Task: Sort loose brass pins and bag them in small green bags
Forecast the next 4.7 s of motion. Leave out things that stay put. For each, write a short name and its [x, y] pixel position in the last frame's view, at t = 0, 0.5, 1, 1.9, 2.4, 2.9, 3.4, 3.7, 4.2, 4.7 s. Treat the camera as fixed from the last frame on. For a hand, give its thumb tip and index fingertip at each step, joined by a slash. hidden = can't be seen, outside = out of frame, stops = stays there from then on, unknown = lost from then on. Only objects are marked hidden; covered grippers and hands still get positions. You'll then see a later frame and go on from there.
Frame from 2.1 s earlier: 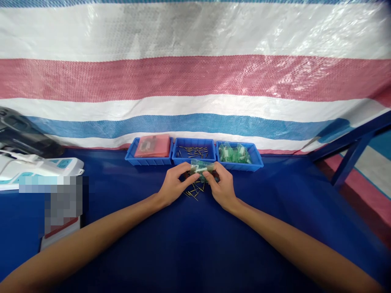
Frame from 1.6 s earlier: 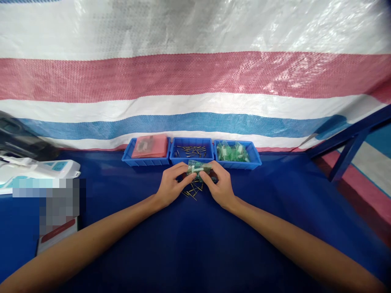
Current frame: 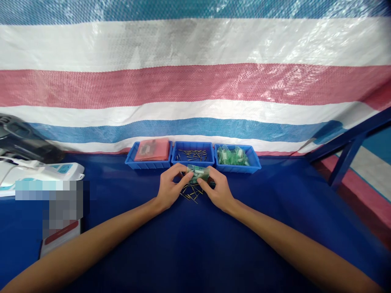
small green plastic bag: [199, 173] [203, 171] [199, 170] [199, 172] [197, 178] [208, 147] [200, 173] [230, 142] [236, 149] hidden
right hand: [198, 179]/[201, 182] [201, 177]/[198, 175] [201, 176]/[199, 175] [204, 175]/[204, 180] [200, 180]/[199, 181] [208, 144]/[214, 149] [203, 173]/[209, 178] [235, 145]/[236, 148] [235, 149]/[232, 143] [234, 151]/[235, 152]

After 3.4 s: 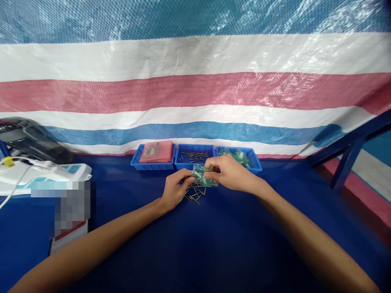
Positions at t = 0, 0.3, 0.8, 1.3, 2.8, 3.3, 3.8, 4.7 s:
small green plastic bag: [203, 174] [231, 145] [237, 152] hidden hidden hidden hidden hidden
left hand: [195, 178]/[196, 178] [193, 176]/[191, 170] [193, 176]/[193, 176] [192, 175]/[192, 175] [185, 170]/[186, 167] [191, 172]/[195, 170] [195, 175]/[196, 174] [189, 173]/[194, 171]
right hand: [206, 175]/[211, 179] [236, 148]/[237, 151] [236, 152]/[234, 146] [235, 154]/[236, 155] [195, 186]/[196, 187] [203, 177]/[198, 176] [203, 175]/[200, 173] [201, 176]/[203, 187]

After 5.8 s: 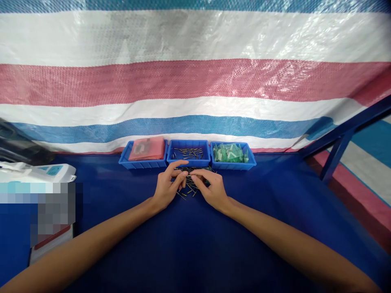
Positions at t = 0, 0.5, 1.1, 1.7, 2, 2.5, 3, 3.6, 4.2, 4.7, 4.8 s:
left hand: [187, 173]/[188, 163] [189, 173]/[190, 173] [181, 171]/[187, 170] [187, 172]/[188, 167] [188, 173]/[189, 172] [184, 173]/[189, 171] [185, 173]/[188, 167] [188, 175]/[189, 173] [179, 172]/[185, 170] [184, 173]/[185, 170] [186, 173]/[185, 170]
right hand: [193, 177]/[189, 176] [198, 172]/[195, 174] [195, 174]/[195, 180] [194, 176]/[190, 177] [196, 175]/[193, 179] [195, 175]/[195, 185] [196, 175]/[193, 179] [197, 176]/[193, 178] [197, 172]/[196, 183] [197, 174]/[192, 172] [197, 174]/[191, 173]

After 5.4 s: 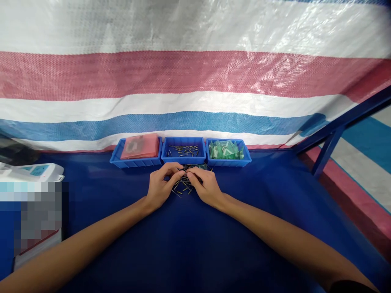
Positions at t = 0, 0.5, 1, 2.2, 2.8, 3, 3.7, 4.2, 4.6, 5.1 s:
small bunch of brass pins: [186, 172] [187, 170] [187, 173] [185, 173] [185, 172] [183, 174] [183, 173] [203, 166] hidden hidden
left hand: [182, 171]/[181, 167] [183, 170]/[185, 169] [176, 169]/[183, 165] [183, 170]/[183, 161] [182, 170]/[184, 170] [179, 169]/[183, 169] [182, 169]/[180, 163] [175, 167]/[180, 165] stops
right hand: [189, 173]/[184, 176] [191, 170]/[188, 177] [189, 173]/[191, 185] [187, 177]/[186, 182] [188, 174]/[186, 178] [186, 175]/[188, 185] [186, 176]/[184, 180] [203, 166]/[195, 167] [197, 159]/[194, 159] [207, 172]/[208, 170]

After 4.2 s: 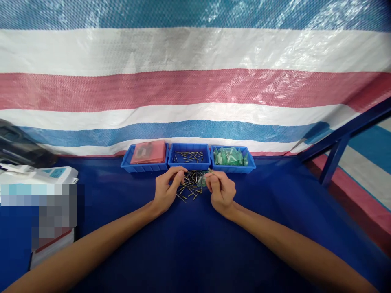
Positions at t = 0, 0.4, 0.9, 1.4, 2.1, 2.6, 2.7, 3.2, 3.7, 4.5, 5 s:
left hand: [181, 173]/[186, 171] [181, 172]/[186, 172] [181, 172]/[186, 171] [181, 172]/[186, 171] [185, 173]/[189, 172] [191, 176]/[191, 177] [191, 177]/[192, 176] [188, 175]/[188, 175] [184, 174]/[187, 172] [189, 177]/[187, 172] [189, 176]/[189, 174]
right hand: [209, 173]/[201, 173] [203, 166]/[199, 166] [212, 179]/[212, 177] [220, 181]/[214, 180] [195, 176]/[192, 176] [197, 177]/[193, 176] [197, 176]/[194, 175] [197, 176]/[193, 175] [199, 176]/[194, 175] [197, 178]/[194, 180] [200, 174]/[198, 177]

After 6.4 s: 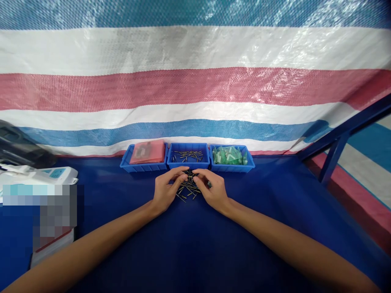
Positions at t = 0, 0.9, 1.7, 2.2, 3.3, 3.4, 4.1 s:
small green plastic bag: hidden hidden [202, 182] [205, 184] [203, 181] [202, 183] [190, 172]
left hand: [186, 175]/[188, 168] [184, 174]/[188, 172] [181, 174]/[183, 163] [179, 170]/[183, 165] [182, 171]/[186, 170] [182, 171]/[185, 170] [188, 175]/[188, 174]
right hand: [196, 178]/[191, 174] [195, 176]/[196, 186] [198, 171]/[197, 174] [202, 176]/[205, 177] [207, 189]/[205, 187] [207, 187]/[205, 187] [198, 173]/[196, 168]

